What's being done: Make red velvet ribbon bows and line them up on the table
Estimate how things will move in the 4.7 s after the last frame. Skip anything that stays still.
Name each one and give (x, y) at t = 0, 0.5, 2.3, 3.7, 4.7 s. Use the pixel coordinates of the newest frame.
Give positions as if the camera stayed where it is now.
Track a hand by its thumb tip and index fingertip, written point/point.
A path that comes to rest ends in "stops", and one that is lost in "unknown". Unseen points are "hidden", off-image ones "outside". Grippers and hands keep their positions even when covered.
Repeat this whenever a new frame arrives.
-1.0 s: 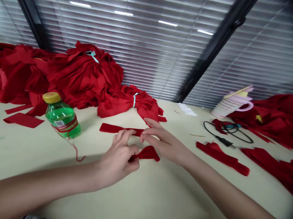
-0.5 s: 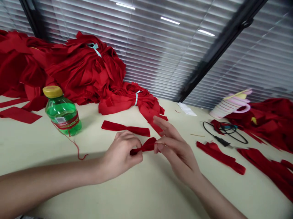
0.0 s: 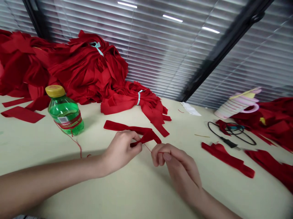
red velvet ribbon bow: (141, 141) (139, 132) (144, 137) (146, 157) (148, 154)
left hand: (138, 144)/(140, 147) (140, 132)/(137, 137) (144, 138)/(139, 144) (142, 157)/(140, 161) (142, 153)/(147, 155)
right hand: (164, 151)/(162, 168) (154, 145)/(158, 152) (153, 149)/(161, 155) (151, 152)/(148, 158) (151, 143)/(151, 150)

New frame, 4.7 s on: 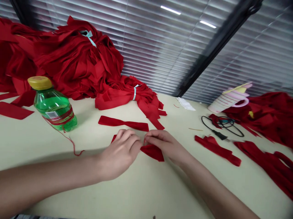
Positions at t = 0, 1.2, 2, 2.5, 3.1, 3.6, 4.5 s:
red velvet ribbon bow: (142, 148) (141, 146) (137, 137) (134, 129) (133, 126) (145, 139) (143, 146)
thin red thread: (75, 150) (75, 149) (73, 148) (73, 146) (72, 144) (72, 142) (73, 147)
left hand: (136, 147)/(141, 149) (135, 146)/(137, 147) (133, 138)/(137, 142) (131, 132)/(134, 137) (136, 126)/(133, 129) unknown
right hand: (146, 137)/(146, 144) (145, 139)/(142, 144) (142, 147)/(138, 149) (143, 148)/(139, 150) (145, 139)/(145, 146) (152, 131)/(155, 137) (152, 144)/(155, 152)

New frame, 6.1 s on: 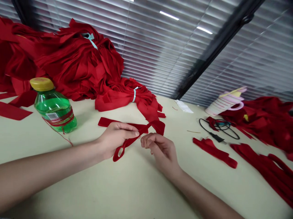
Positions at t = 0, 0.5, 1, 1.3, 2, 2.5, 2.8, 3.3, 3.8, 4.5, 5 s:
red velvet ribbon bow: (139, 133) (146, 141) (140, 153) (135, 147) (139, 135) (140, 131) (143, 136) (143, 162) (147, 158) (140, 139) (143, 136)
thin red thread: (72, 144) (72, 142) (74, 147) (74, 147) (73, 149) (73, 146) (73, 142) (87, 156) (73, 138) (77, 146) (77, 147)
right hand: (148, 142)/(149, 151) (154, 135)/(159, 144) (145, 156)/(147, 162) (141, 160)/(138, 169) (141, 150)/(134, 153) (145, 141)/(144, 149) (152, 137)/(156, 147) (150, 148)/(154, 156) (149, 145)/(150, 153) (143, 155)/(141, 160) (144, 153)/(141, 157)

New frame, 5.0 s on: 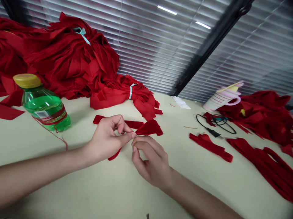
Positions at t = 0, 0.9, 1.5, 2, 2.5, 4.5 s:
red velvet ribbon bow: (136, 133) (138, 138) (138, 156) (135, 136) hidden (133, 155)
thin red thread: (66, 145) (66, 144) (67, 144) (64, 145) (64, 142) (63, 140)
left hand: (135, 134)/(118, 133) (140, 138)/(116, 134) (123, 147)/(123, 152) (131, 136)/(116, 139) unknown
right hand: (137, 149)/(133, 153) (150, 138)/(152, 149) (134, 156)/(134, 163) (136, 151)/(128, 154) (148, 139)/(149, 148) (136, 151)/(138, 155)

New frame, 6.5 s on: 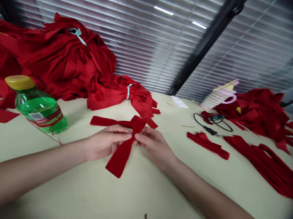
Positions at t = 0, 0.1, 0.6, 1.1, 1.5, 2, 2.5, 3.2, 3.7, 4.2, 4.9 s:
red velvet ribbon bow: (132, 139) (134, 138) (133, 145) (132, 149) (125, 144) (109, 149) (113, 145) (113, 142) (114, 140) (115, 142) (118, 142)
thin red thread: (60, 143) (62, 144) (62, 146) (62, 147) (56, 140) (55, 138) (55, 138) (55, 138) (55, 138) (55, 138) hidden
left hand: (137, 136)/(137, 139) (138, 137)/(137, 140) (139, 148)/(138, 147) (135, 153)/(134, 157) (126, 148)/(122, 153) (108, 154)/(105, 151) (104, 141)/(106, 148) (99, 165)/(111, 145) (103, 137)/(111, 146) (107, 144)/(113, 147) (114, 155)/(117, 153)
right hand: (134, 135)/(134, 133) (133, 139)/(135, 133) (137, 134)/(140, 139) (139, 133)/(141, 136) (135, 139)/(144, 120) (138, 137)/(139, 135) (128, 152)/(120, 149) (123, 145)/(116, 145) (118, 136)/(116, 142) (127, 137)/(120, 145) (117, 140)/(120, 142)

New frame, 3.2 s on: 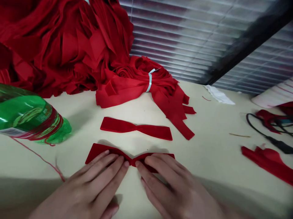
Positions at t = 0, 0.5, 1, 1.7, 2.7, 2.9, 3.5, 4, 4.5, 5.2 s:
red velvet ribbon bow: (132, 162) (133, 160) (135, 161) (141, 168) (139, 162) (142, 159) (143, 156) (139, 159) (139, 155) (142, 157)
thin red thread: (53, 166) (53, 166) (53, 166) hidden (92, 123) (92, 131) stops
left hand: (113, 196)/(130, 168) (117, 155)/(129, 167) (124, 165)/(132, 168) (137, 193)/(141, 186) (146, 167)/(145, 166) (148, 167)/(144, 163) (147, 155)/(147, 158) (144, 152)/(142, 165) (151, 157)/(146, 159) (145, 156)/(145, 161)
right hand: (151, 177)/(137, 170) (140, 156)/(136, 163) (152, 155)/(141, 166) (141, 167)/(145, 170) (141, 162)/(143, 167) (143, 157)/(143, 163) (145, 156)/(144, 162) (138, 161)/(141, 167) (139, 156)/(142, 164) (142, 162)/(145, 162)

